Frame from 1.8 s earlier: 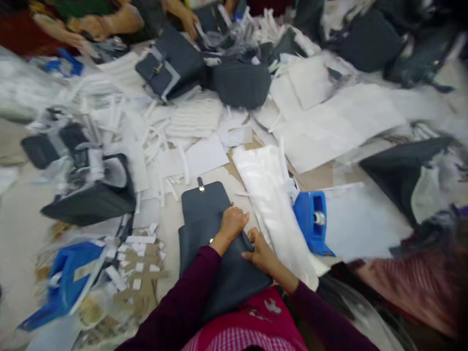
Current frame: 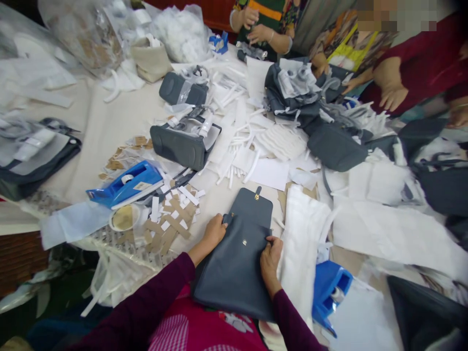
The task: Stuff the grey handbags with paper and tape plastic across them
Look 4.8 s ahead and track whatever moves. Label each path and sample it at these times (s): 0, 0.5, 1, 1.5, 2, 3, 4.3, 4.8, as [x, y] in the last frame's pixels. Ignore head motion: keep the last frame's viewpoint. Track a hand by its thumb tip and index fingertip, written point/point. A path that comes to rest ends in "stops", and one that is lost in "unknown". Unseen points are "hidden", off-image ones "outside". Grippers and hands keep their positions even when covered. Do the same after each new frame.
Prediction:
grey handbag with gold clasp: [238, 258] [238, 255] [238, 256] [238, 254] [243, 259] [238, 243] [242, 221] [247, 243]
left hand: [226, 225]/[225, 225] [223, 223]/[227, 222] [232, 226]/[227, 215] [235, 227]/[233, 213] [243, 246]/[253, 233] [240, 242]/[251, 235] [239, 240]/[247, 233] [243, 241]/[254, 230]
right hand: [271, 245]/[268, 237] [238, 252]/[237, 233] [235, 254]/[235, 235] [239, 249]/[241, 235] [258, 241]/[252, 235] [240, 217]/[236, 215] [186, 214]/[180, 214] unknown

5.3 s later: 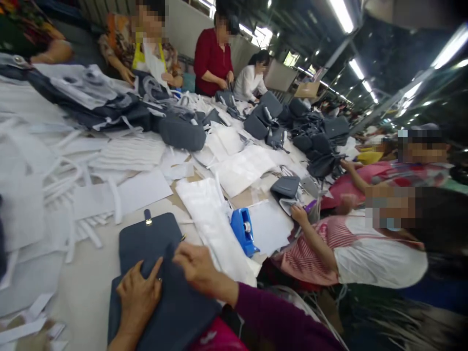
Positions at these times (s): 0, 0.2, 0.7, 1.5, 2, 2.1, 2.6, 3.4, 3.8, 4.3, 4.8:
grey handbag with gold clasp: [162, 288] [159, 283] [160, 278] [153, 298] [169, 307] [167, 307] [168, 310] stops
translucent plastic sheet: [269, 224] [269, 224] [270, 222] [265, 225] [172, 261] [166, 266] [151, 285] [153, 285] [150, 287] [161, 290] [163, 291]
left hand: [152, 277]/[157, 262] [155, 275]/[157, 258] [159, 272]/[158, 257] [156, 277]/[157, 262] [151, 285]/[155, 275] [141, 283]/[148, 275] [122, 284]/[120, 277] [118, 287]/[115, 268] [105, 286]/[107, 261] [149, 276]/[134, 272] [149, 274]/[137, 272]

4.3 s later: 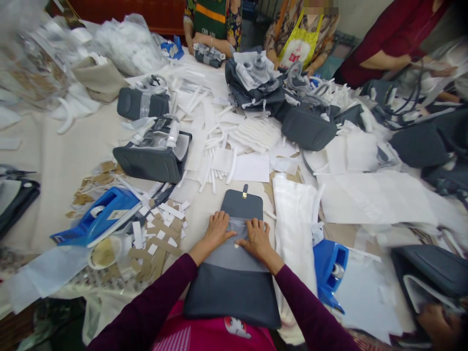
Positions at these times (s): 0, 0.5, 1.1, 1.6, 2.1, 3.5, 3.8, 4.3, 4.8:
grey handbag with gold clasp: [234, 265] [234, 267] [233, 267] [234, 255] [230, 257] [235, 266] [236, 265] [235, 272] [235, 277]
translucent plastic sheet: [235, 249] [236, 251] [237, 251] [235, 251] [230, 254] [236, 252] [237, 252] [238, 257] [226, 263]
thin white foam strip: [213, 181] [213, 181] [213, 181] [213, 181] [214, 181] [243, 225] [245, 224] hidden hidden
left hand: [235, 233]/[229, 223] [237, 233]/[230, 224] [235, 230]/[233, 219] [238, 242]/[246, 230] [238, 241]/[238, 220] [237, 241]/[242, 227] [238, 241]/[242, 228] [237, 242]/[241, 229] [221, 253]/[215, 227]
right hand: [236, 238]/[245, 224] [242, 234]/[249, 226] [251, 231]/[247, 227] [246, 217]/[242, 215] [219, 191]/[220, 186] [249, 228]/[249, 225] [252, 198]/[250, 193] [244, 220]/[244, 219] [236, 254]/[236, 251]

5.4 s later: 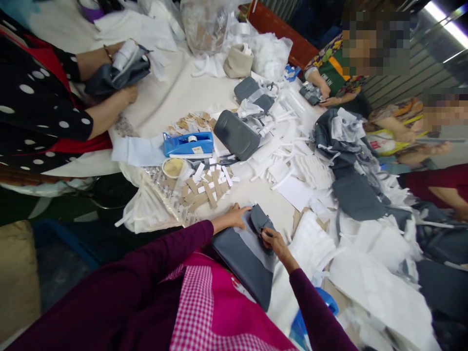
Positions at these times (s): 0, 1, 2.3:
translucent plastic sheet: [251, 243] [244, 237] [268, 253]
left hand: [245, 230]/[251, 209] [242, 232]/[250, 210] [257, 235]/[268, 233]
right hand: [262, 233]/[264, 240] [255, 241]/[251, 240] [278, 271]/[276, 269]

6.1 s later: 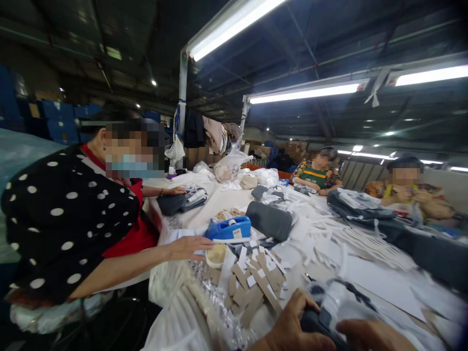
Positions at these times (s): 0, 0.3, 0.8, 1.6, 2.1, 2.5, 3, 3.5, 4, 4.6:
grey handbag with gold clasp: [344, 317] [333, 299] [338, 310] outside outside outside outside outside outside outside
left hand: outside/[324, 317] [284, 280]/[286, 276] outside/[327, 315] [340, 342]/[330, 311] [340, 343]/[330, 307] [340, 339]/[327, 316] [337, 334]/[325, 316] [341, 347]/[322, 326] [339, 348]/[321, 320] outside/[317, 318]

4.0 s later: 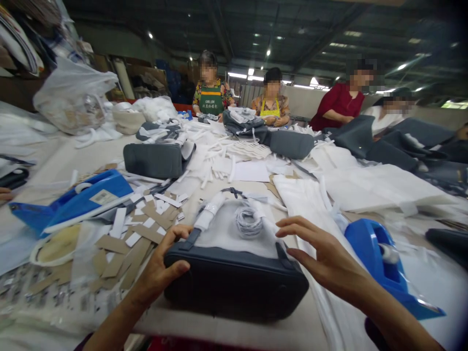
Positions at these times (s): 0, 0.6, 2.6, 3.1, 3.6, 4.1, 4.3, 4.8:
grey handbag with gold clasp: [235, 263] [231, 265] hidden [260, 260] [225, 260] [229, 269] [228, 278] [230, 285]
left hand: [186, 261]/[185, 241] [189, 277]/[177, 245] unknown
right hand: [285, 250]/[272, 241] [224, 242]/[222, 254] [324, 289]/[317, 281] [293, 267]/[286, 258] [273, 260]/[273, 269] [278, 263]/[275, 252] [278, 269]/[281, 275] [276, 290]/[281, 251]

